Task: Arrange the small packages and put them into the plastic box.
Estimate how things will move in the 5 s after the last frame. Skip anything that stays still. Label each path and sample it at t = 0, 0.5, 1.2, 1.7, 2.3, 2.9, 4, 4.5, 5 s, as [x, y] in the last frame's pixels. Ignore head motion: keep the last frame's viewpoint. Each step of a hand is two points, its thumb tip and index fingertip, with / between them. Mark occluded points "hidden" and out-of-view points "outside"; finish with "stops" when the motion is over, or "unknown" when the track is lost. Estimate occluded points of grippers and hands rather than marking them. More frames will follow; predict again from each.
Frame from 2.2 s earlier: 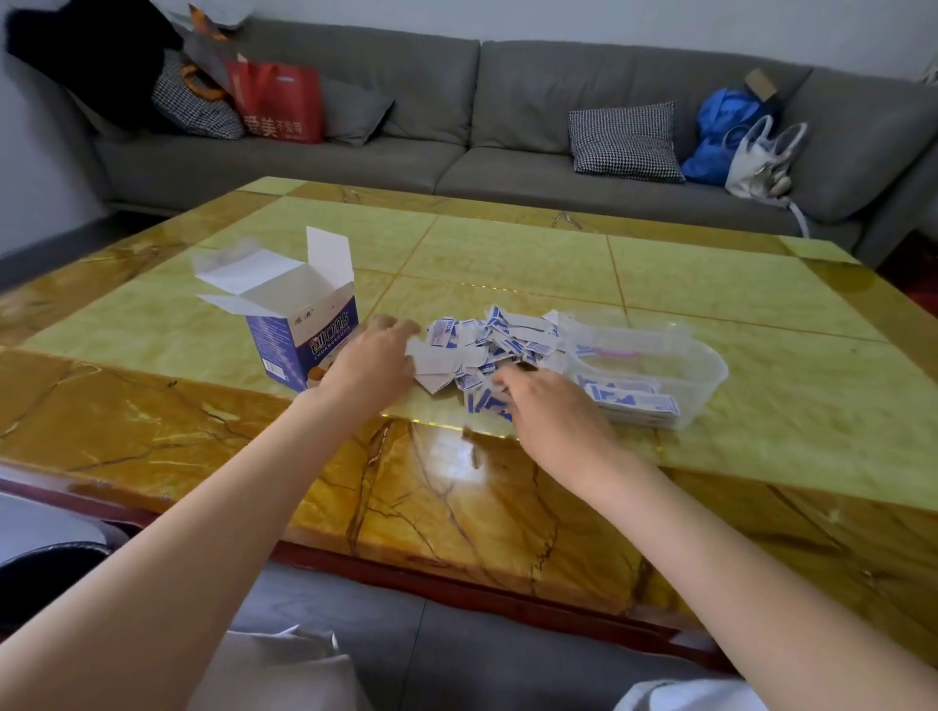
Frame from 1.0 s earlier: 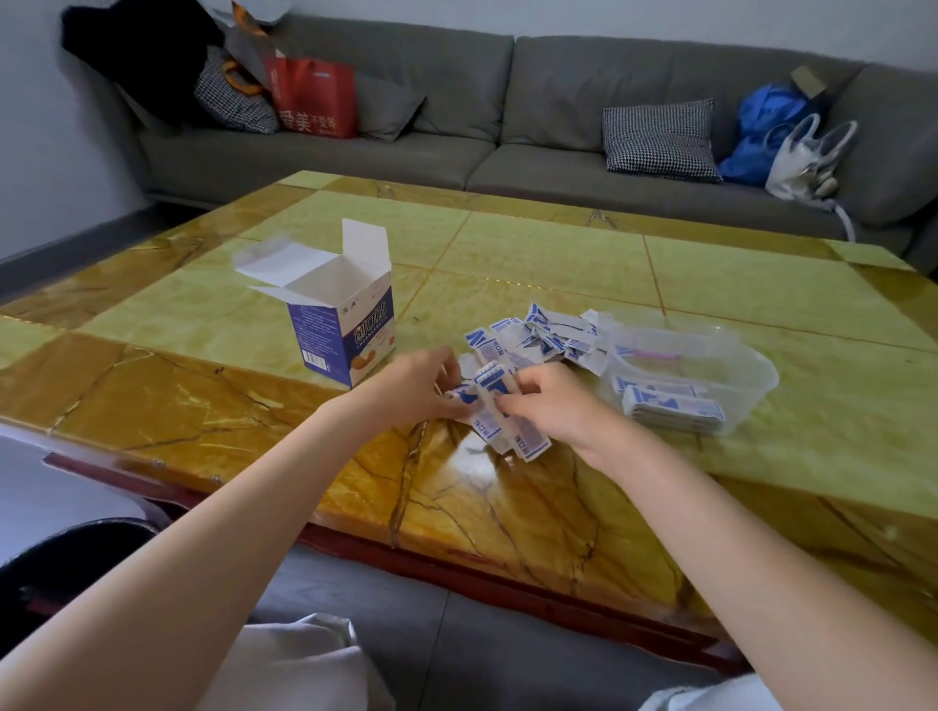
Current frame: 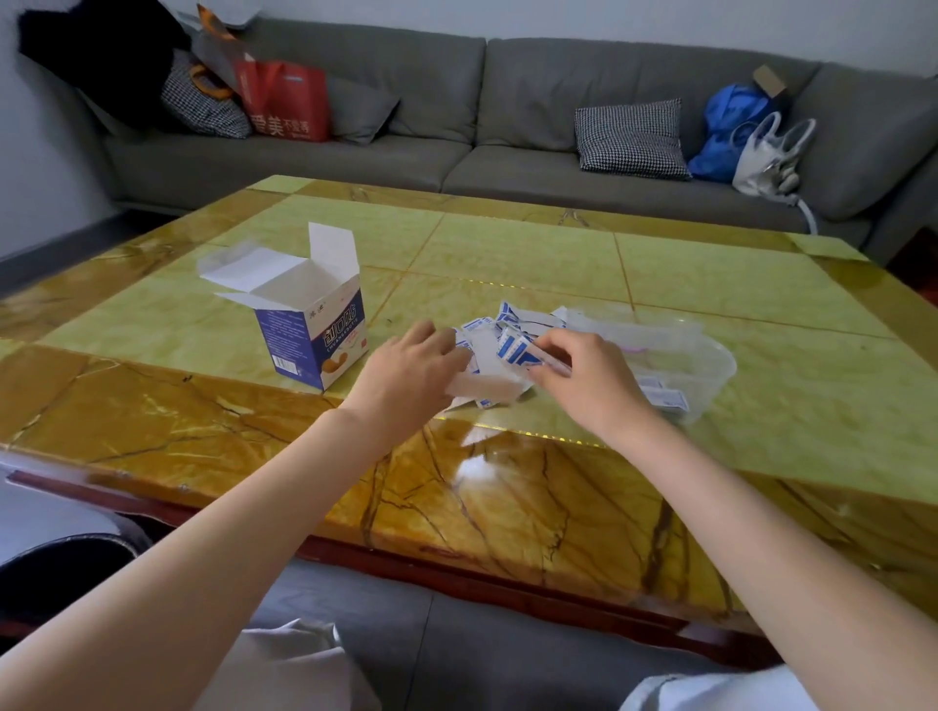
bunch of blue and white bandage packets: [522, 347] [501, 410] [495, 418] [535, 376] [489, 385] [509, 395] [505, 429] [514, 424] [522, 353]
left hand: [443, 402]/[450, 373] [448, 440]/[454, 420] [464, 435]/[465, 403] [486, 414]/[459, 411] [466, 380]/[466, 353] [452, 347]/[448, 343] [492, 441]/[486, 417] [479, 408]/[478, 404] [478, 353]/[481, 352]
right hand: [535, 362]/[524, 358] [499, 415]/[490, 406] [499, 417]/[496, 411] [524, 366]/[523, 376] [511, 386]/[505, 387] [497, 388]/[486, 389] [526, 442]/[535, 422] [550, 418]/[534, 424] [568, 351]/[551, 342]

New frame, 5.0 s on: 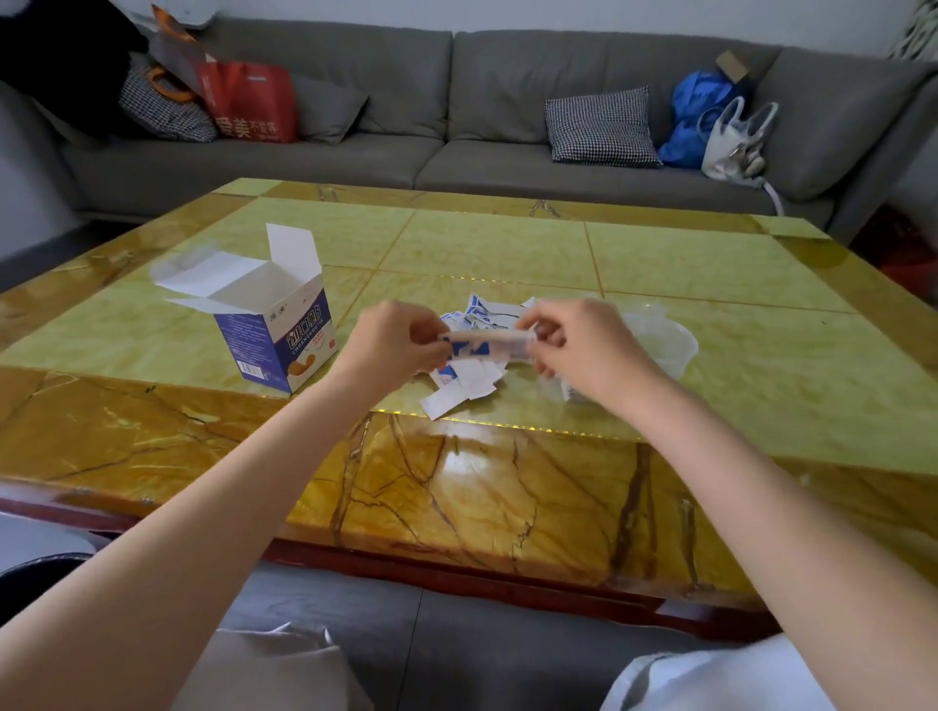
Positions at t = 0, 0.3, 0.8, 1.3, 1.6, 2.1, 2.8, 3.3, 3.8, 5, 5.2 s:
bunch of blue and white bandage packets: [487, 344] [586, 299] [607, 344] [609, 355] [609, 362] [617, 369] [617, 369] hidden hidden hidden hidden
bunch of blue and white bandage packets: hidden hidden hidden hidden hidden hidden [461, 386] [503, 377] [490, 343] [466, 373] [499, 314]
left hand: [444, 346]/[447, 346] [544, 291]/[534, 282] [592, 311]/[568, 311] [573, 324]/[578, 341] [580, 331]/[583, 340] [599, 337]/[586, 349] [453, 404]/[470, 352] [467, 392]/[460, 391] [456, 357]/[456, 365] [457, 379]/[465, 373] [423, 343]/[443, 345]
right hand: [532, 340]/[515, 332] [628, 288]/[633, 283] [628, 327]/[644, 352] [635, 341]/[642, 355] [627, 336]/[640, 356] [650, 334]/[657, 349] [460, 412]/[446, 380] [513, 391]/[500, 377] [506, 352]/[507, 346] [468, 366]/[483, 364] [498, 304]/[521, 341]

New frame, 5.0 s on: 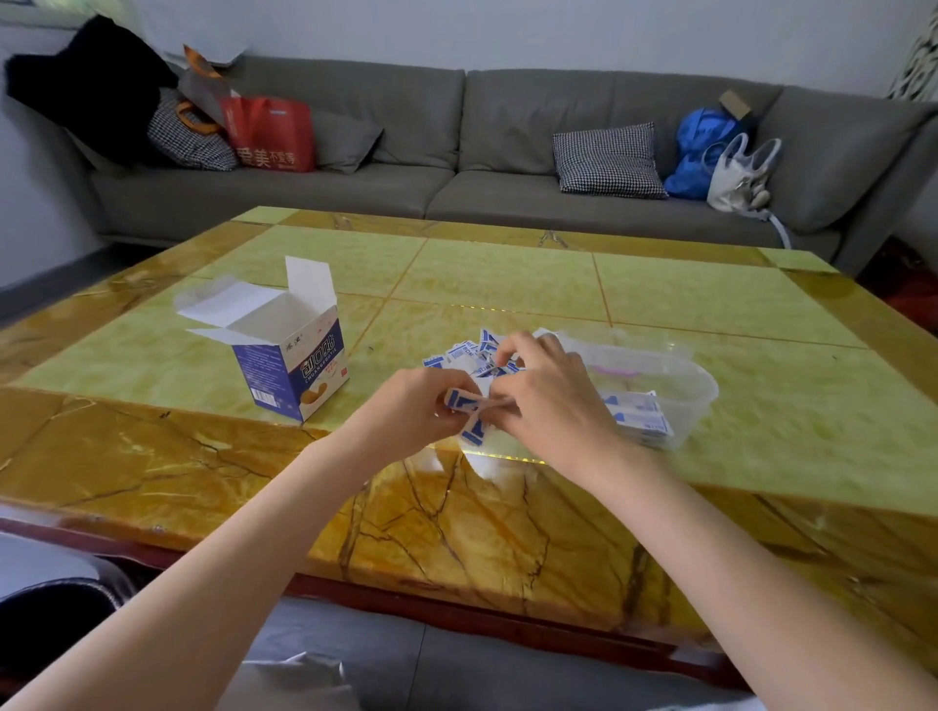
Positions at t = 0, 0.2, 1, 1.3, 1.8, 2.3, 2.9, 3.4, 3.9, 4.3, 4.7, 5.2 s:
bunch of blue and white bandage packets: [476, 406] [510, 349] [475, 433] [485, 434] [454, 418] [478, 385] [503, 370] [463, 395] [470, 426] [486, 453] [499, 448] [500, 443]
left hand: [467, 412]/[475, 406] [434, 376]/[454, 379] [435, 399]/[466, 377] [447, 407]/[440, 381] [446, 437]/[439, 435] [440, 402]/[435, 400] [476, 420]/[444, 413] [446, 434]/[454, 388] [454, 435]/[460, 388] [472, 469]/[472, 443] [478, 437]/[465, 421] [462, 426]/[465, 421]
right hand: [478, 400]/[493, 397] [509, 340]/[531, 376] [490, 430]/[490, 430] [507, 428]/[496, 429] [474, 410]/[467, 399] [501, 381]/[509, 391] [500, 365]/[479, 353] [478, 387]/[484, 396] [510, 412]/[477, 391] [503, 450]/[510, 451] [531, 450]/[521, 444] [543, 443]/[534, 450]

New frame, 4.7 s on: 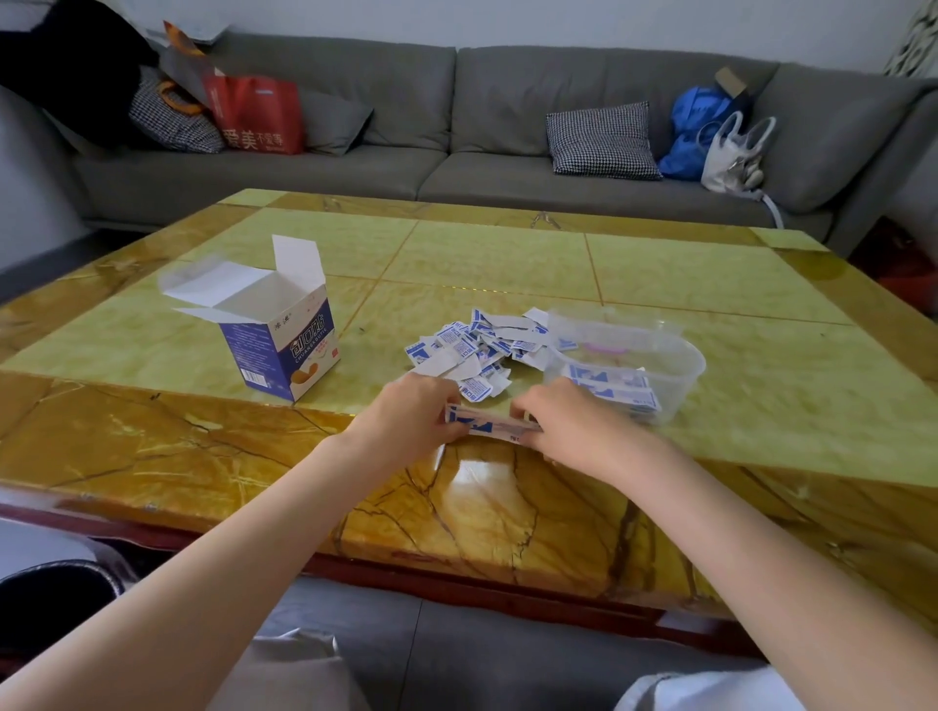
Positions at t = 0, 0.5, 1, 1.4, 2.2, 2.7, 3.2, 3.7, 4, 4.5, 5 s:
bunch of blue and white bandage packets: [490, 425] [491, 420] [528, 326] [612, 351] [617, 385] [617, 385] [617, 385] [617, 385] [617, 385] hidden hidden
left hand: [468, 414]/[456, 399] [453, 403]/[456, 399] [485, 331]/[489, 323] [572, 320]/[574, 321] [606, 328]/[567, 355] [625, 338]/[568, 372] [566, 269]/[547, 296] [440, 389]/[437, 372] [409, 374]/[419, 367] [428, 383]/[432, 356] [423, 367]/[422, 346]
right hand: [521, 426]/[512, 421] [533, 419]/[524, 427] [575, 315]/[553, 302] [651, 341]/[631, 338] [671, 327]/[646, 341] [632, 343]/[641, 348] [603, 273]/[607, 308] [444, 398]/[451, 362] [452, 371]/[459, 381] [481, 360]/[471, 357] [478, 355]/[477, 348]

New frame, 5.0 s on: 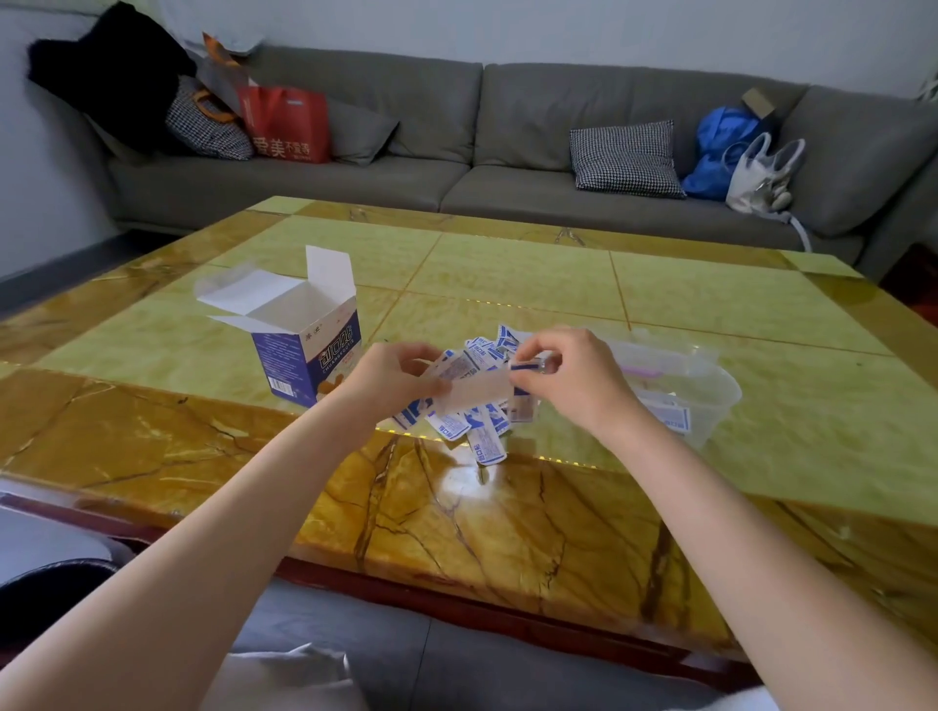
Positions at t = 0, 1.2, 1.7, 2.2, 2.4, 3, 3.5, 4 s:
bunch of blue and white bandage packets: [476, 387] [506, 402] [520, 377] [520, 402] [523, 394] [488, 350] [491, 413] [501, 419]
left hand: [451, 382]/[449, 361] [498, 363]/[491, 373] [453, 354]/[451, 352] [456, 346]/[454, 349] [459, 372]/[455, 376] [484, 364]/[494, 357] [465, 426]/[460, 406] [466, 409]/[462, 403]
right hand: [507, 373]/[507, 366] [489, 386]/[495, 384] [527, 334]/[537, 329] [504, 355]/[504, 359] [498, 357]/[518, 350] [488, 360]/[495, 371] [525, 436]/[509, 442] [504, 431]/[508, 426]

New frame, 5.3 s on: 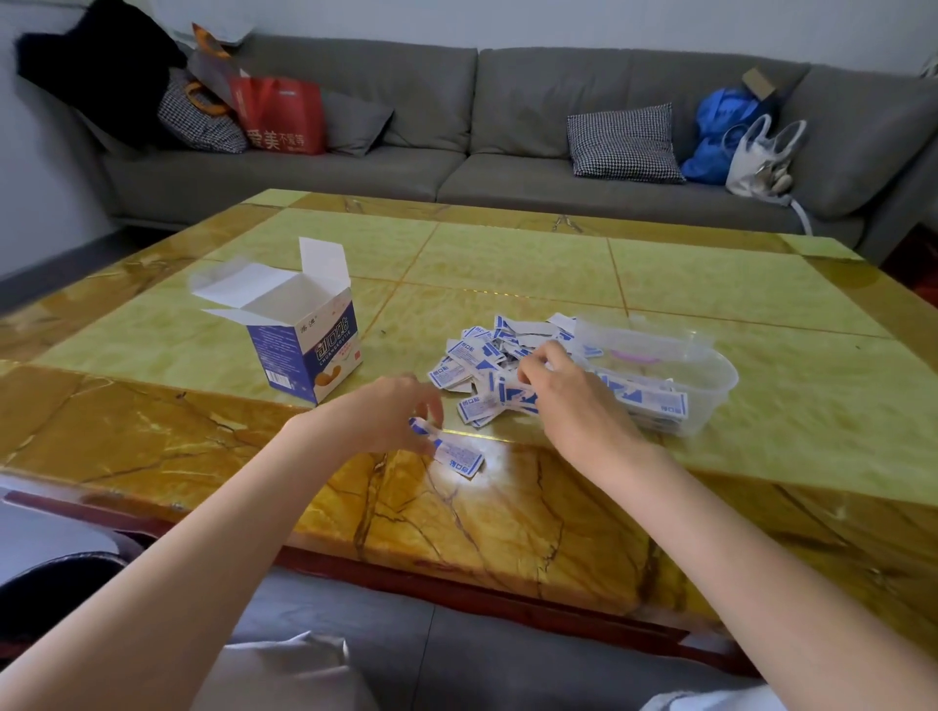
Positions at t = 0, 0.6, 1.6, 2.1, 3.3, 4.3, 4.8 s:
bunch of blue and white bandage packets: [513, 391] [506, 413] [533, 433] [587, 328] [633, 378] [642, 381] [651, 380]
left hand: [439, 449]/[447, 420] [487, 428]/[492, 399] [489, 418]/[495, 404] [532, 335]/[540, 331] [614, 334]/[594, 337] [649, 352]/[617, 397] [652, 325]/[594, 358]
right hand: [563, 392]/[526, 380] [526, 403]/[523, 404] [568, 438]/[553, 435] [630, 320]/[623, 306] [634, 339]/[652, 383] [637, 327]/[632, 372] [672, 318]/[682, 336]

